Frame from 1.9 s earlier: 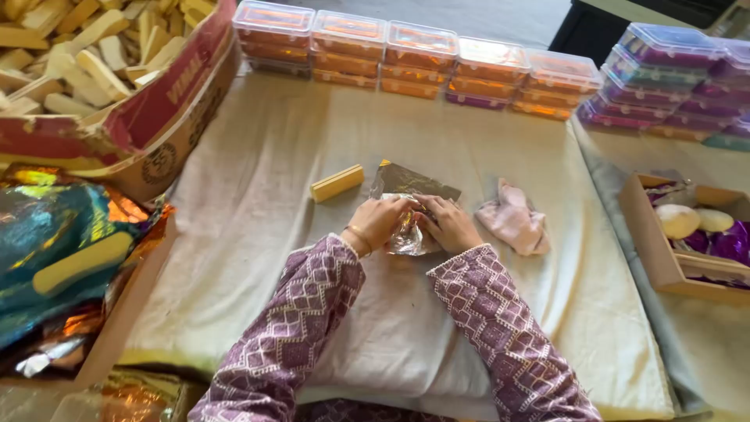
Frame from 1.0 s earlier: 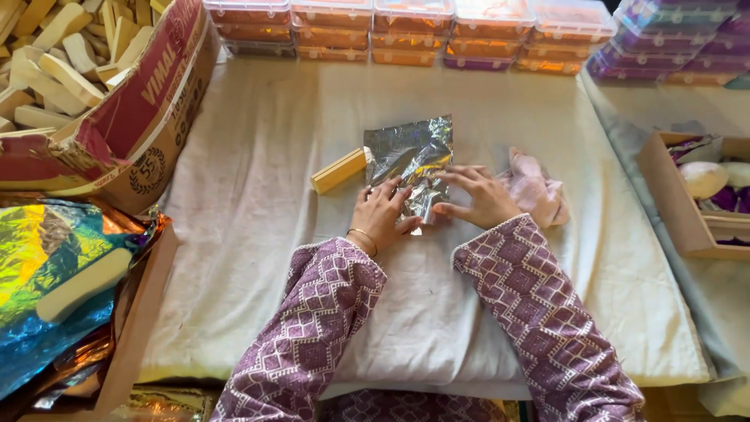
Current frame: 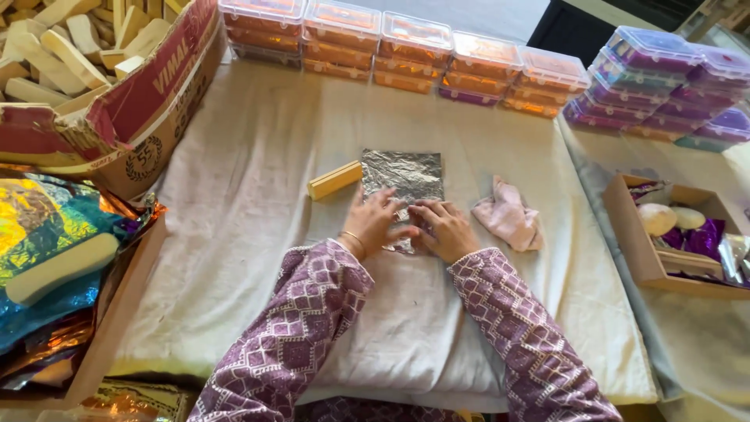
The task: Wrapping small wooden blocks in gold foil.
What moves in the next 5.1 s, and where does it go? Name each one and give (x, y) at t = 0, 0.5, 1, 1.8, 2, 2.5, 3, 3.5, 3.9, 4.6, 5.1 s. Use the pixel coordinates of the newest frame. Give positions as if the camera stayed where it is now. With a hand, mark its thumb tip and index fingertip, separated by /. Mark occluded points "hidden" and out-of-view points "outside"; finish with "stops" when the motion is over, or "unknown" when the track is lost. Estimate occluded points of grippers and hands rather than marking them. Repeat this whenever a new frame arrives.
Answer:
orange-gold foil sheet with silver backing: (402, 193) (411, 193) (413, 200) (412, 189) (412, 189) (413, 187) (416, 185) (415, 185) (413, 185) (412, 195) (411, 194)
small stack of yellowish wooden blocks: (335, 181) (342, 174) (395, 178) (414, 218) (414, 218) (415, 216) (414, 218) (415, 210) (417, 208) hidden hidden
left hand: (410, 233)/(402, 198) (339, 189)/(337, 167) (398, 190)/(388, 159) (410, 223)/(405, 202) (405, 227)/(407, 201) (405, 227)/(405, 199) (404, 240)/(412, 206) (402, 221)/(406, 204) (401, 225)/(406, 205) (407, 227)/(406, 208) (407, 232)/(410, 214)
right hand: (414, 232)/(414, 206) (416, 226)/(415, 206) (418, 225)/(425, 193) (421, 231)/(426, 200) (420, 229)/(426, 199) (422, 229)/(427, 199) (422, 227)/(429, 197) (420, 234)/(428, 196) (426, 223)/(431, 198) (427, 218)/(432, 210) (430, 215)/(431, 209)

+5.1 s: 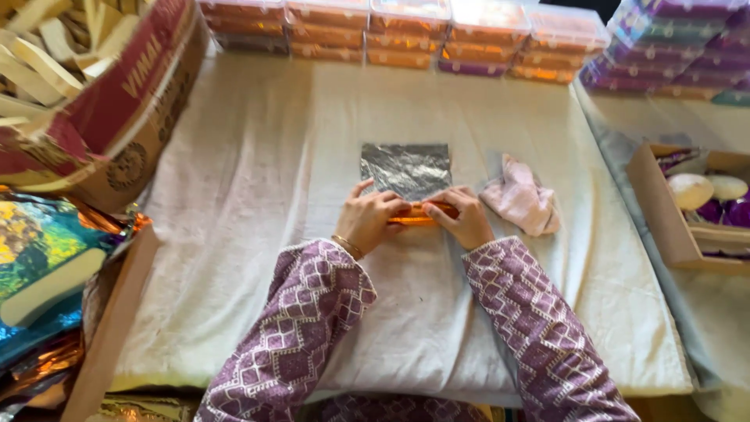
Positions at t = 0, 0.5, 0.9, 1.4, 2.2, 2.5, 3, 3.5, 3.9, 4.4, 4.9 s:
left hand: (404, 226)/(407, 207) (401, 228)/(407, 201) (399, 221)/(403, 199) (401, 218)/(406, 197) (404, 221)/(405, 197) (401, 222)/(402, 198) (398, 216)/(394, 187) (393, 199)/(389, 172) (395, 218)/(398, 188) (391, 227)/(393, 192) (390, 227)/(392, 192)
right hand: (427, 207)/(429, 200) (428, 203)/(429, 199) (409, 226)/(417, 193) (411, 223)/(414, 198) (419, 218)/(422, 198) (419, 218)/(421, 195) (423, 218)/(429, 192) (428, 213)/(435, 190) (426, 208)/(436, 188) (425, 209)/(434, 189) (423, 221)/(433, 189)

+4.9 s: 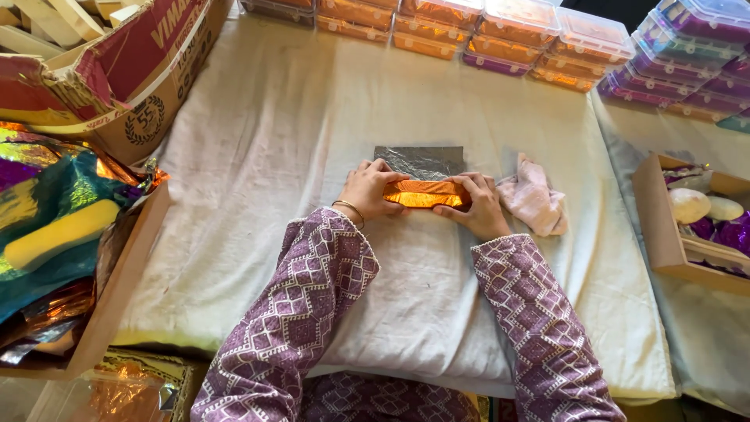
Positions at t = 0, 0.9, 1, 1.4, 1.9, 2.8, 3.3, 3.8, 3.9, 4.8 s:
left hand: (403, 212)/(408, 177) (401, 170)/(388, 146) (403, 173)/(380, 138) (411, 180)/(393, 137) (410, 181)/(401, 138) (411, 181)/(404, 139) (406, 178)/(410, 174) (406, 202)/(411, 187) (408, 201)/(412, 187) (407, 188)/(409, 180)
right hand: (436, 210)/(450, 179) (437, 212)/(451, 180) (437, 210)/(451, 179) (436, 212)/(451, 180) (452, 191)/(474, 156) (454, 193)/(477, 151) (447, 200)/(452, 173) (453, 207)/(446, 190) (450, 202)/(444, 188) (439, 204)/(439, 181)

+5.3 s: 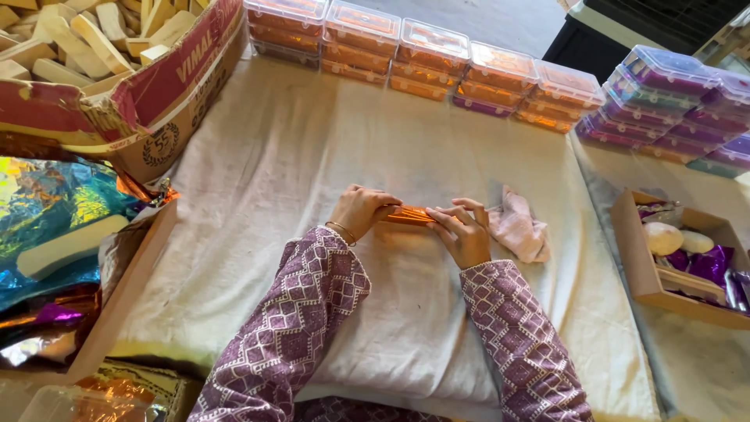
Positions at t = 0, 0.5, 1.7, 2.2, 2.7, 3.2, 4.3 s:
orange-gold foil sheet with silver backing: (411, 216) (425, 213) (424, 217) (433, 214) (435, 214) (373, 162) (349, 164)
left hand: (398, 208)/(398, 204) (409, 202)/(417, 180) (404, 219)/(415, 202) (405, 220)/(420, 199) (406, 206)/(423, 188) (365, 185)/(353, 161) (350, 178)/(327, 173)
right hand: (431, 224)/(430, 208) (444, 220)/(442, 205) (436, 233)/(439, 206) (442, 225)/(447, 204) (440, 227)/(449, 203) (436, 222)/(451, 191) (441, 222)/(443, 201)

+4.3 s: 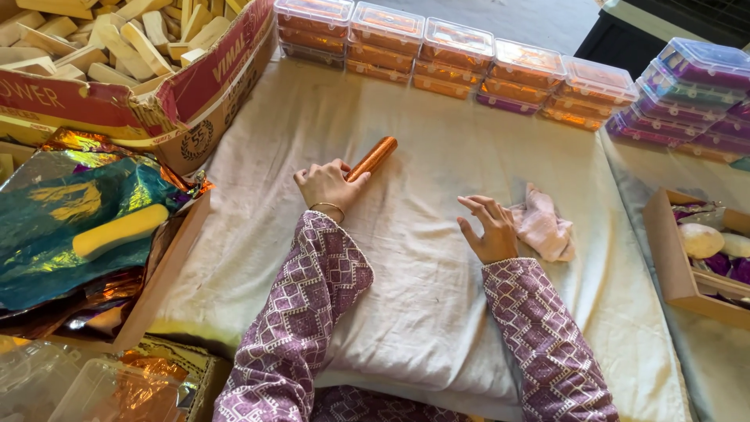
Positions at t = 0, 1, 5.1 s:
pale pink cloth: (543, 226) (525, 213) hidden
left hand: (369, 175)/(347, 171) (361, 177)/(341, 152) (31, 190)/(8, 188)
right hand: (459, 220)/(461, 198) (508, 215)/(532, 198) unknown

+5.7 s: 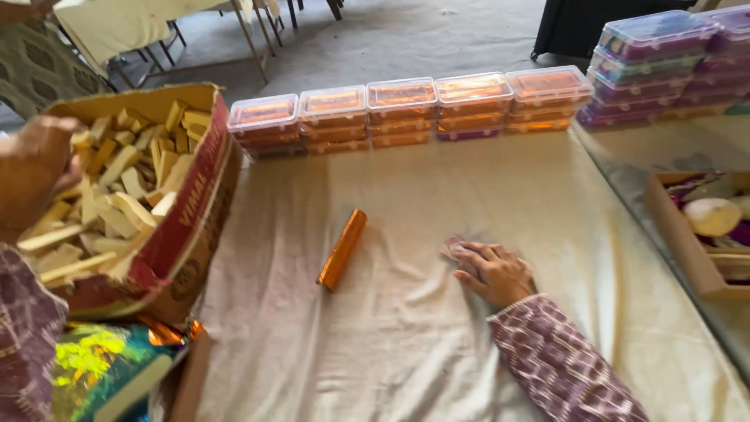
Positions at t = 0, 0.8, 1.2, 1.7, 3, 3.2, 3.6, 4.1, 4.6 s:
pale pink cloth: (458, 252) (459, 234) (476, 224) (444, 220) (455, 224) (424, 234) (450, 229) stops
flat pale wooden block: hidden (430, 208) (419, 196) stops
left hand: (65, 164)/(56, 135) (429, 228)/(428, 207) (417, 235)/(406, 198) (425, 246)/(417, 231) stops
right hand: (459, 272)/(459, 251) (462, 242)/(462, 228) (461, 243)/(471, 219) (460, 242)/(453, 220) (458, 241)/(449, 220) (441, 252)/(432, 235) (453, 243)/(444, 222) (459, 243)/(450, 220) (455, 248)/(442, 225)

